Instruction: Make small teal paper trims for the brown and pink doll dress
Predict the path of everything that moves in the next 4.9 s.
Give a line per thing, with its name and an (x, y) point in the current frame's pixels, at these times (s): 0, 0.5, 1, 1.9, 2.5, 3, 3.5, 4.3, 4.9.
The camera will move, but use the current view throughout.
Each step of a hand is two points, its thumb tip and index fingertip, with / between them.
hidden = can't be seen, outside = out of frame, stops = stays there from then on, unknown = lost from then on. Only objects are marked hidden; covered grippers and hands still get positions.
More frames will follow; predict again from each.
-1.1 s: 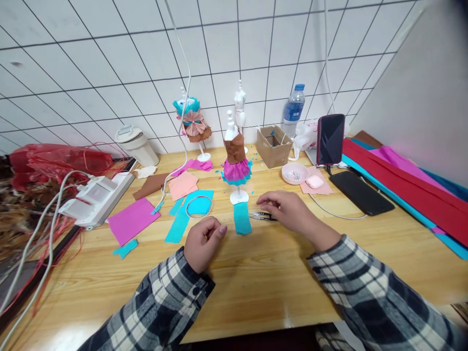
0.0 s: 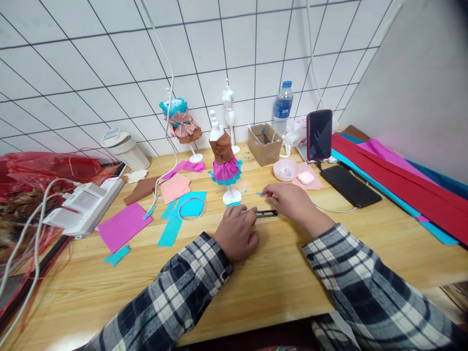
small black thread snips: (265, 214) (265, 214) (265, 214) (265, 214) (259, 215) (257, 215) (256, 215) (259, 216) (260, 217)
left hand: (256, 233)/(259, 216) (255, 232)/(259, 217) (257, 231)/(258, 221) (256, 229)/(254, 222) (257, 230)/(253, 224) (248, 220)/(249, 221) (248, 219)/(247, 221) (248, 225)/(254, 219) (246, 225)/(253, 223)
right hand: (269, 198)/(263, 195) (269, 199)/(262, 199) (271, 202)/(265, 206) (264, 201)/(258, 202) (266, 207)/(256, 212) (263, 210)/(259, 211) stops

